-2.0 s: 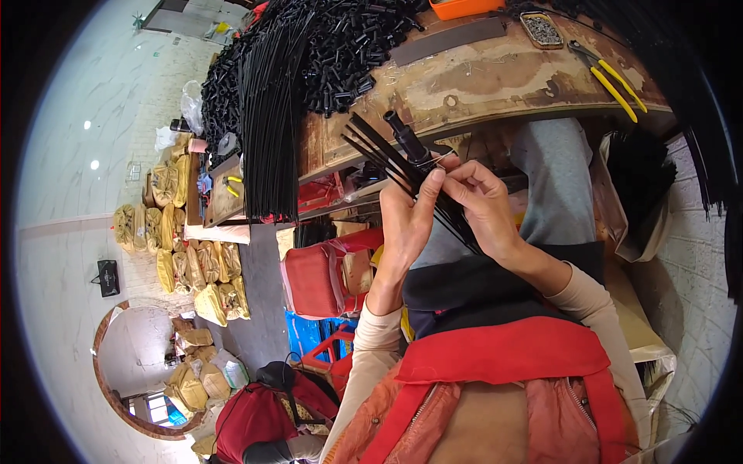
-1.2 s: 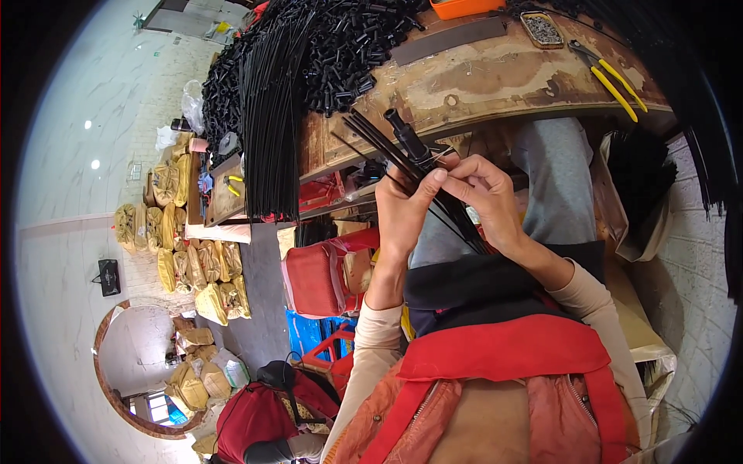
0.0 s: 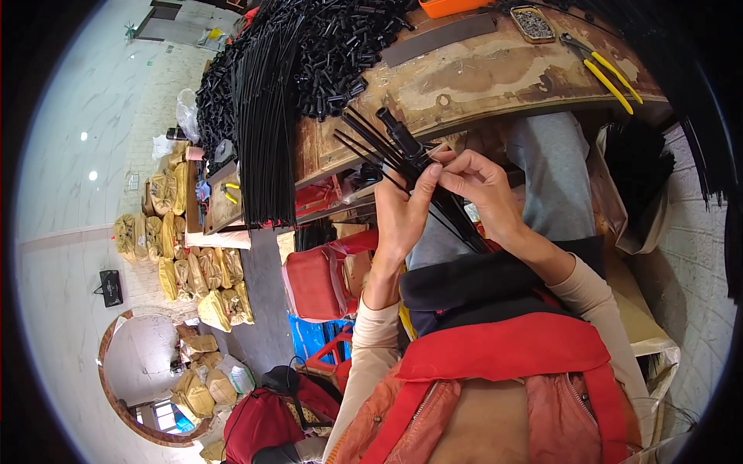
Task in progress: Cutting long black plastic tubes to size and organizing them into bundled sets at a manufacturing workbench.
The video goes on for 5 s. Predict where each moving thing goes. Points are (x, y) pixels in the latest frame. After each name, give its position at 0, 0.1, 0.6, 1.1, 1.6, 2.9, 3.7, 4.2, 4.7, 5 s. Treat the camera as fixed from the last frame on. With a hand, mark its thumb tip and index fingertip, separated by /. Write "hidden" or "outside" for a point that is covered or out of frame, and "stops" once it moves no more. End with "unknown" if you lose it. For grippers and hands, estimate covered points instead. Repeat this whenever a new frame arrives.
bundle of black umbrella ribs: (418, 180) (418, 180) (416, 181) (413, 183) (418, 173) (463, 179) (479, 183) (470, 185) (463, 196) (460, 191)
yellow-handled cutting pliers: (600, 68) (600, 68) (600, 68) (600, 68) (600, 68) (526, 174) (559, 226) (543, 225) (518, 237) (530, 223)
left hand: (438, 165)/(444, 156) (436, 168)/(442, 160) (439, 169)/(446, 161) (433, 171)/(442, 164) (444, 174)/(461, 170) (489, 183)/(493, 151) (507, 202)/(519, 173) (496, 201)/(512, 167) (484, 209)/(507, 189) (479, 200)/(487, 187)
right hand: (446, 180)/(449, 181) (441, 181)/(441, 179) (447, 181)/(446, 180) (444, 180)/(436, 176) (458, 206)/(446, 193) (545, 185)/(517, 141) (569, 242)/(563, 223) (565, 255)/(558, 233) (537, 222)/(536, 267) (537, 204)/(554, 258)

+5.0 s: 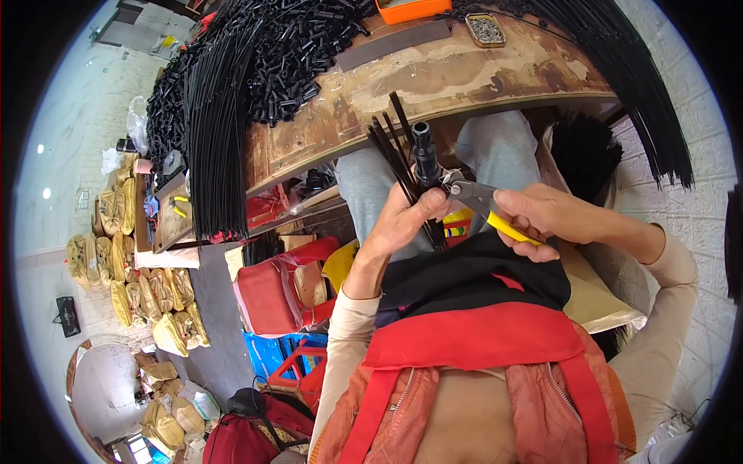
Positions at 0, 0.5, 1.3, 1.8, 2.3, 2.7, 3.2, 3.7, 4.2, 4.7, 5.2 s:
bundle of black umbrella ribs: (418, 186) (418, 181) (401, 183) (407, 180) (407, 178) (420, 183) (423, 179) (407, 172) (397, 179) (416, 192) (415, 195)
yellow-handled cutting pliers: (492, 209) (494, 186) (477, 176) (476, 173) (474, 172) (495, 209) (495, 207) (471, 164) (464, 162) (494, 211) (497, 224)
left hand: (438, 193)/(444, 181) (444, 183)/(441, 193) (430, 186)/(426, 188) (437, 184)/(435, 191) (438, 180)/(435, 184) (450, 190)/(441, 186) (455, 187)/(447, 183) (422, 174)/(429, 182) (414, 180)/(425, 175) (447, 200)/(441, 183) (447, 201)/(451, 174)
right hand: (495, 193)/(514, 244) (494, 196)/(537, 213) (504, 176)/(469, 144) (506, 169)/(474, 138) (502, 171)/(473, 135) (508, 245)/(498, 209) (517, 242)/(502, 218) (500, 187)/(489, 134) (489, 187)/(485, 131) (510, 243)/(494, 222) (512, 258)/(490, 237)

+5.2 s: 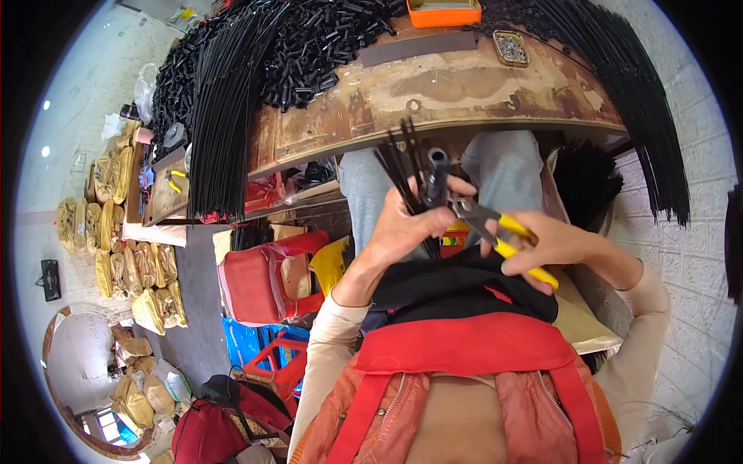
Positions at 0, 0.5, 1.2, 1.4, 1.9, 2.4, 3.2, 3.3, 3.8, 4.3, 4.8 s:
bundle of black umbrella ribs: (423, 197) (405, 189) (420, 206) (402, 181) (414, 143) (401, 167) (406, 187) (408, 185) (407, 180) (405, 178) (424, 187)
yellow-handled cutting pliers: (503, 235) (471, 207) (496, 227) (512, 170) (508, 50) (511, 24) (456, 173) (457, 170) (456, 184) (485, 192) (500, 205)
left hand: (454, 208)/(460, 180) (435, 200)/(436, 188) (446, 231)/(441, 207) (428, 190)/(435, 163) (416, 137)/(440, 137) (407, 165)/(433, 158) (388, 190)/(438, 165) (391, 187)/(440, 164) (397, 184)/(445, 155) (389, 173)/(442, 156) (407, 185)/(456, 179)
right hand: (512, 270)/(491, 247) (468, 224)/(463, 229) (493, 243)/(515, 273) (502, 187)/(511, 181) (529, 54)/(528, 53) (500, 48)/(502, 50) (444, 188)/(443, 177) (445, 185)/(443, 173) (447, 183)/(446, 170) (490, 209)/(485, 200) (502, 223)/(512, 235)

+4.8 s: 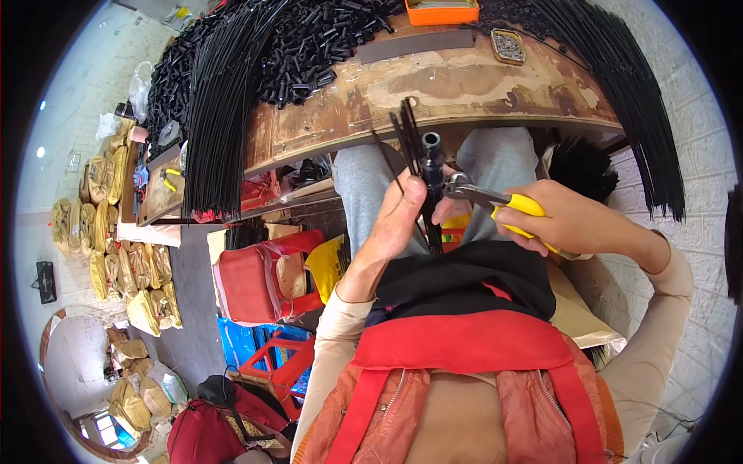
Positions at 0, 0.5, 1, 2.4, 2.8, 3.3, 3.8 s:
bundle of black umbrella ribs: (427, 186) (441, 183) (275, 185) (463, 202) (453, 210) (464, 209) (472, 230)
yellow-handled cutting pliers: (504, 203) (523, 201) (522, 90) (528, 93) stops
left hand: (412, 183)/(458, 179) (434, 178)/(469, 180) (197, 172)/(234, 136) (457, 202)/(461, 179) (449, 197)/(452, 191) (456, 208)/(460, 196) (466, 244)/(461, 209)
right hand: (504, 222)/(512, 234) (527, 222)/(525, 217) (515, 111)/(528, 93) (467, 203)/(469, 170) (466, 218)/(468, 206) (480, 184)/(478, 190) (474, 255)/(479, 230)

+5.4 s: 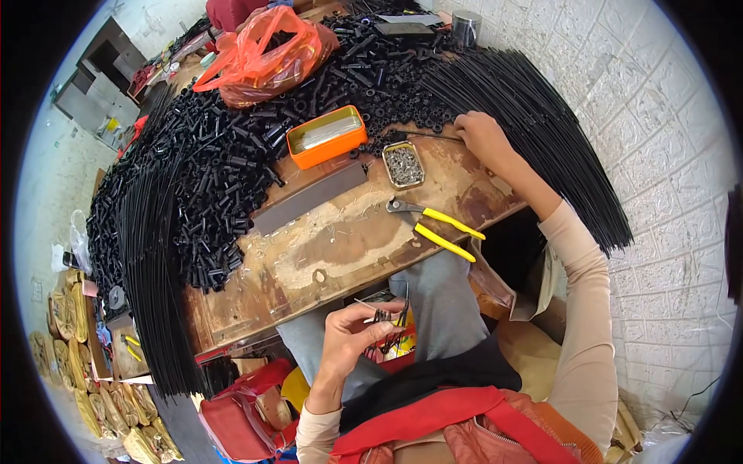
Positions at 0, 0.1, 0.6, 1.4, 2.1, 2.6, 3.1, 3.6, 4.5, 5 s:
bundle of black umbrella ribs: (390, 327) (391, 329) (402, 364) (402, 384) (406, 388) (399, 395) (403, 399) (401, 410) (347, 381) (343, 377)
small round black plastic cap: hidden hidden (417, 315) (421, 350) (423, 356) (410, 358) (412, 367) (416, 375) (308, 361) (296, 351)
left hand: (391, 327)/(391, 317) (392, 326)/(391, 317) (421, 351)/(426, 318) (416, 369)/(422, 342) (421, 372)/(420, 358) (413, 370)/(403, 361) (407, 374)/(404, 359) (400, 387)/(404, 375) (337, 378)/(298, 347) (317, 363)/(295, 336)
right hand: (459, 129)/(458, 124) (451, 131)/(450, 123) (434, 313)/(420, 306) (427, 347)/(424, 338) (435, 359)/(436, 351) (422, 371)/(423, 362) (426, 372)/(425, 365) (429, 386)/(414, 382) (356, 377)/(351, 367) (347, 366)/(347, 360)

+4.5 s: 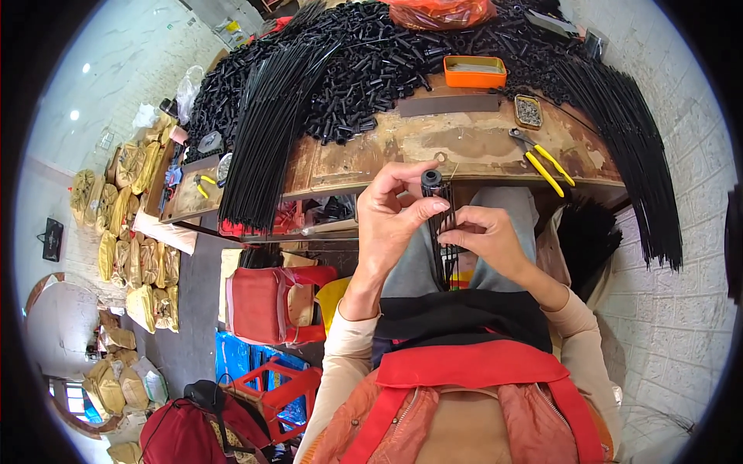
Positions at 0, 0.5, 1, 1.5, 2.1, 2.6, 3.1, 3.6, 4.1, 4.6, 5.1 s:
bundle of black umbrella ribs: (442, 230) (441, 225) (431, 227) (427, 223) (422, 196) (438, 235) (439, 260) (450, 270) (446, 259) (443, 247) (441, 250)
yellow-handled cutting pliers: (541, 159) (541, 159) (541, 159) (541, 159) (541, 159) (541, 163) (498, 229) (513, 287) (500, 277) (502, 246) (495, 238)
small round black plastic cap: (432, 180) (428, 166) (416, 170) (413, 164) (402, 167) (425, 198) (439, 224) (452, 255) (447, 238) (446, 225) (442, 228)
left hand: (447, 207)/(431, 164) (440, 183)/(432, 155) (425, 180)/(427, 159) (411, 174)/(421, 159) (419, 174)/(427, 153) (450, 208)/(445, 192) (461, 237)/(467, 199) (468, 284)/(484, 247) (462, 255)/(475, 232) (466, 244)/(477, 222) (461, 247)/(477, 229)
right hand: (444, 240)/(442, 231) (440, 228)/(441, 225) (426, 230)/(431, 224) (436, 234)/(438, 232) (486, 213)/(487, 203) (548, 165)/(532, 170) (512, 228)/(487, 194) (505, 330)/(494, 303) (505, 319)/(494, 287) (522, 276)/(517, 238) (507, 275)/(503, 238)

